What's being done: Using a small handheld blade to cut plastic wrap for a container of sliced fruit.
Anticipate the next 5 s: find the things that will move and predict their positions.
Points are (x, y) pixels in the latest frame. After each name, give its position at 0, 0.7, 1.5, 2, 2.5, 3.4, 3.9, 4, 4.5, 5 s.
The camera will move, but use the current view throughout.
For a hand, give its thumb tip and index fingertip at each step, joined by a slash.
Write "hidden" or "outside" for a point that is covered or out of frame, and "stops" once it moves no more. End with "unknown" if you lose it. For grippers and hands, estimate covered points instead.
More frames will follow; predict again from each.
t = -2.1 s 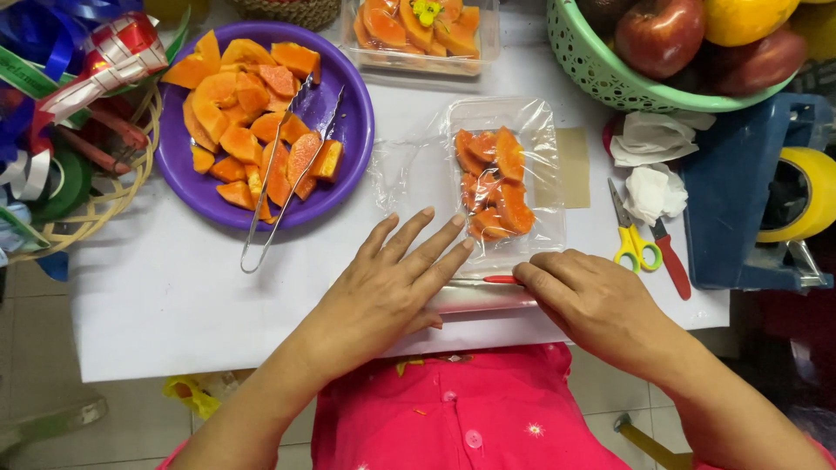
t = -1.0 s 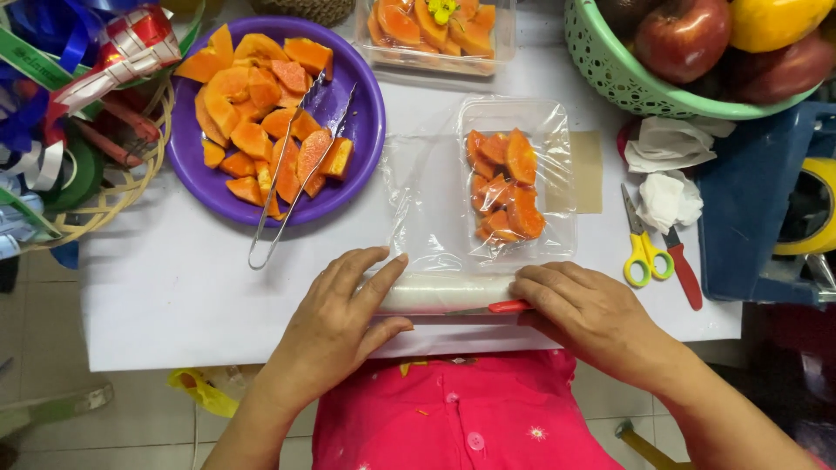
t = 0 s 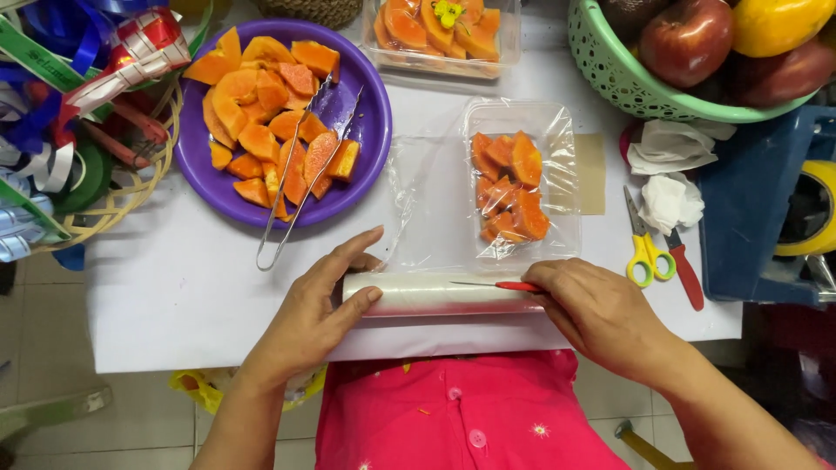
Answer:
red-handled craft blade: (519, 286) (522, 283) (494, 283) (511, 281) (550, 287) (551, 275) (666, 259) (602, 274) (489, 287) (510, 295)
left hand: (376, 292)/(376, 231) (392, 292)/(402, 243) (391, 298)/(401, 242) (390, 298)/(400, 242) (389, 297)/(397, 237) (390, 299)/(396, 236) (392, 298)/(394, 233) (392, 298)/(395, 232) (391, 298)/(392, 228) (390, 294)/(405, 249)
right hand: (538, 296)/(528, 279) (549, 291)/(541, 274) (566, 294)/(518, 276) (577, 292)/(539, 273) (628, 293)/(581, 281) (632, 290)/(577, 273) (676, 286)/(682, 249) (599, 286)/(600, 268) (509, 266)/(503, 268) (523, 284)/(502, 270)

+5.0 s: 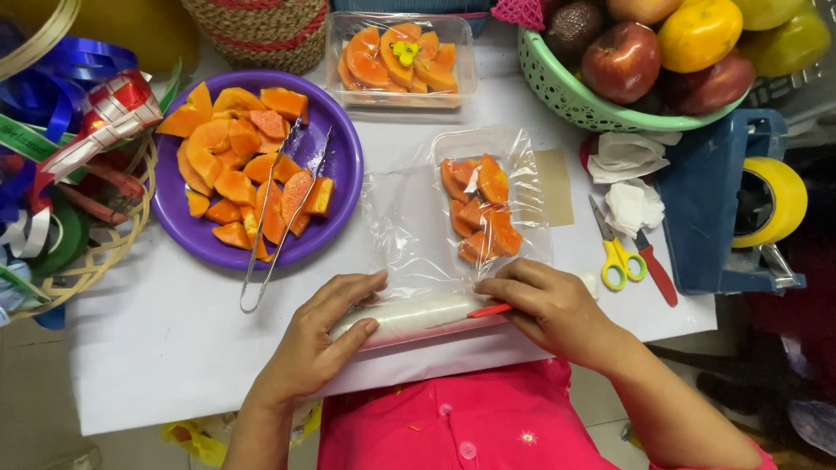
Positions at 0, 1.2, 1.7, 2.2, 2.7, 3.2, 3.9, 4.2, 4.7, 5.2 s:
red-handled craft blade: (490, 311) (581, 203) (577, 201) (576, 203) (577, 203) (584, 198) (499, 148) (480, 163) (457, 158) (448, 135)
left hand: (374, 323)/(384, 278) (380, 283)/(372, 236) (392, 176)/(395, 164) (372, 151)/(372, 145) (351, 128)/(365, 106) (380, 156)/(388, 126) (393, 162)/(395, 143) (397, 171)/(393, 138) (395, 167)/(395, 136) (395, 165)/(395, 125)
right hand: (502, 299)/(480, 288) (568, 215)/(568, 216) (563, 211)/(566, 213) (564, 215)/(568, 213) (564, 212)/(567, 213) (563, 209)/(562, 216) (525, 178)/(516, 144) (524, 180)/(498, 146) (523, 179)/(506, 176) (503, 168)/(479, 149)

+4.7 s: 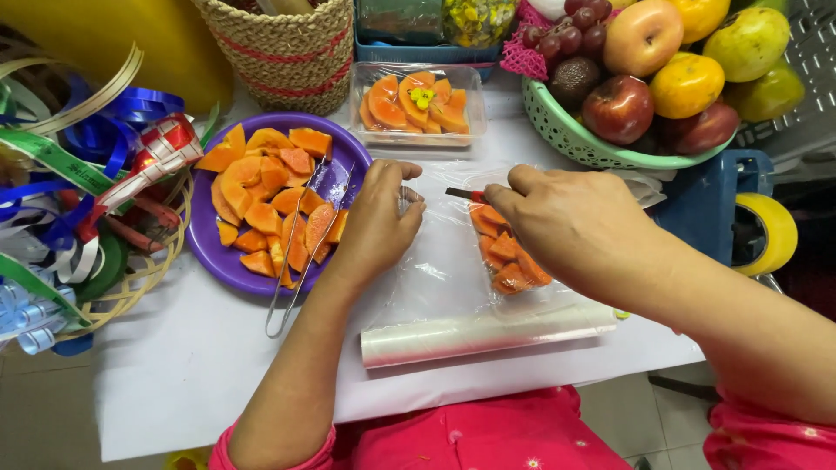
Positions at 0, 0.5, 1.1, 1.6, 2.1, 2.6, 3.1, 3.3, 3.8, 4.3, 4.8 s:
red-handled craft blade: (478, 197) (464, 177) (464, 192) (460, 200) (461, 204) (450, 202) (458, 205) (470, 209) (594, 189) (593, 215) (603, 230)
left hand: (418, 204)/(419, 176) (418, 203)/(418, 166) (416, 206)/(420, 165) (415, 209)/(426, 166) (417, 208)/(429, 165) (423, 215)/(436, 167) (422, 212)/(433, 164) (415, 210)/(425, 164) stops
right hand: (539, 217)/(524, 214) (520, 207)/(497, 189) (529, 210)/(512, 208) (523, 222)/(498, 214) (516, 220)/(492, 214) (503, 240)/(489, 228) (508, 257)/(493, 228) (515, 244)/(502, 223) (592, 216)/(610, 203) (610, 237)/(599, 218) (579, 234)/(579, 211)

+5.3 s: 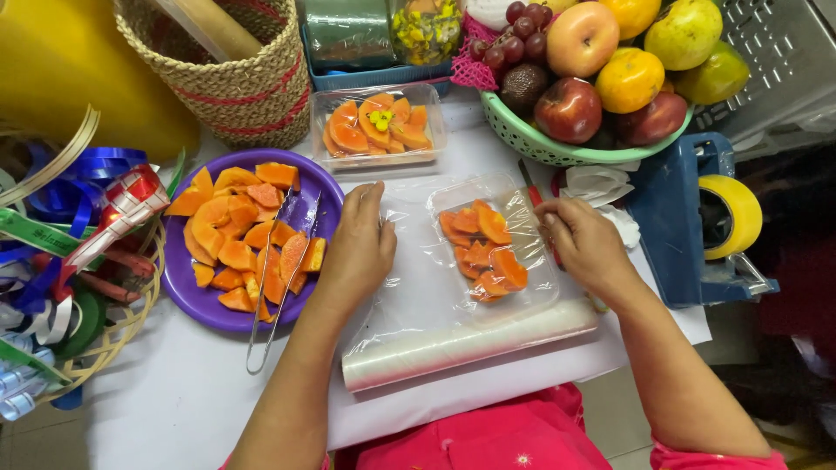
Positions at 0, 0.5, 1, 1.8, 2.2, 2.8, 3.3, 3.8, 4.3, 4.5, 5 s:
left hand: (386, 223)/(381, 183) (386, 222)/(391, 195) (383, 213)/(385, 190) (387, 231)/(385, 212) (390, 227)/(387, 208) (406, 226)/(396, 194) (504, 376)/(510, 322) (497, 348)/(511, 331) (505, 360)/(519, 333) (506, 361)/(520, 342) (494, 322)/(498, 285)
right hand: (549, 217)/(537, 207) (519, 174)/(500, 169) (511, 171)/(497, 170) (517, 191)/(508, 180) (522, 177)/(507, 172) (545, 214)/(551, 195) (551, 254)/(544, 242) (550, 273)/(544, 251) stops

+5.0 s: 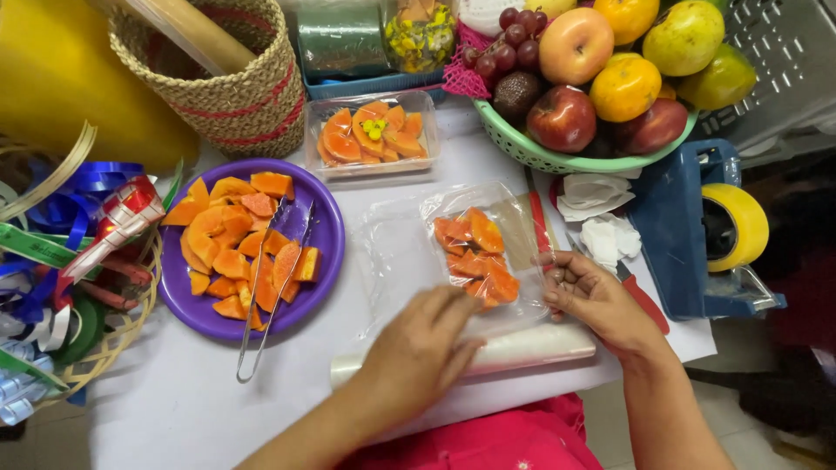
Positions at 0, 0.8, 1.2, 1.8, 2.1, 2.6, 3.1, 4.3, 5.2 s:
roll of plastic wrap: (470, 355) (470, 355) (466, 355) (462, 358) (459, 358) (457, 353) stops
left hand: (478, 341)/(482, 303) (457, 292)/(445, 241) (462, 349)/(447, 307) (432, 349)/(447, 346) (458, 339)/(445, 363) (450, 330)/(441, 344) (421, 350)/(438, 354) (478, 327)/(482, 269) (408, 186)/(415, 189)
right hand: (545, 293)/(535, 261) (554, 312)/(551, 264) (563, 310)/(558, 273) (556, 314)/(559, 312) (554, 317)/(561, 312) (554, 306)/(561, 304) (543, 308)/(552, 300) (563, 256)/(560, 245) (513, 181)/(497, 162)

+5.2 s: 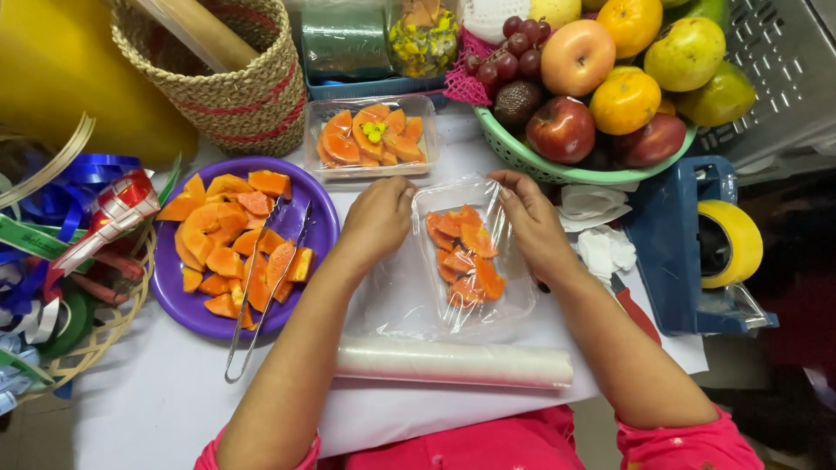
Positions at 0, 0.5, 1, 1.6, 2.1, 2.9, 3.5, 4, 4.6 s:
left hand: (405, 191)/(413, 194) (399, 184)/(409, 198) (394, 190)/(402, 202) (392, 187)/(399, 196) (381, 176)/(387, 186) (409, 191)/(410, 192) (405, 190)/(410, 196) (410, 189)/(409, 188) (425, 190)/(432, 176)
right hand: (510, 190)/(496, 170) (508, 191)/(492, 176) (504, 195)/(508, 163) (442, 242)/(458, 184) (441, 247)/(457, 187) (443, 244)/(458, 185) (457, 230)/(467, 177) (491, 202)/(478, 174) (496, 196)/(487, 168)

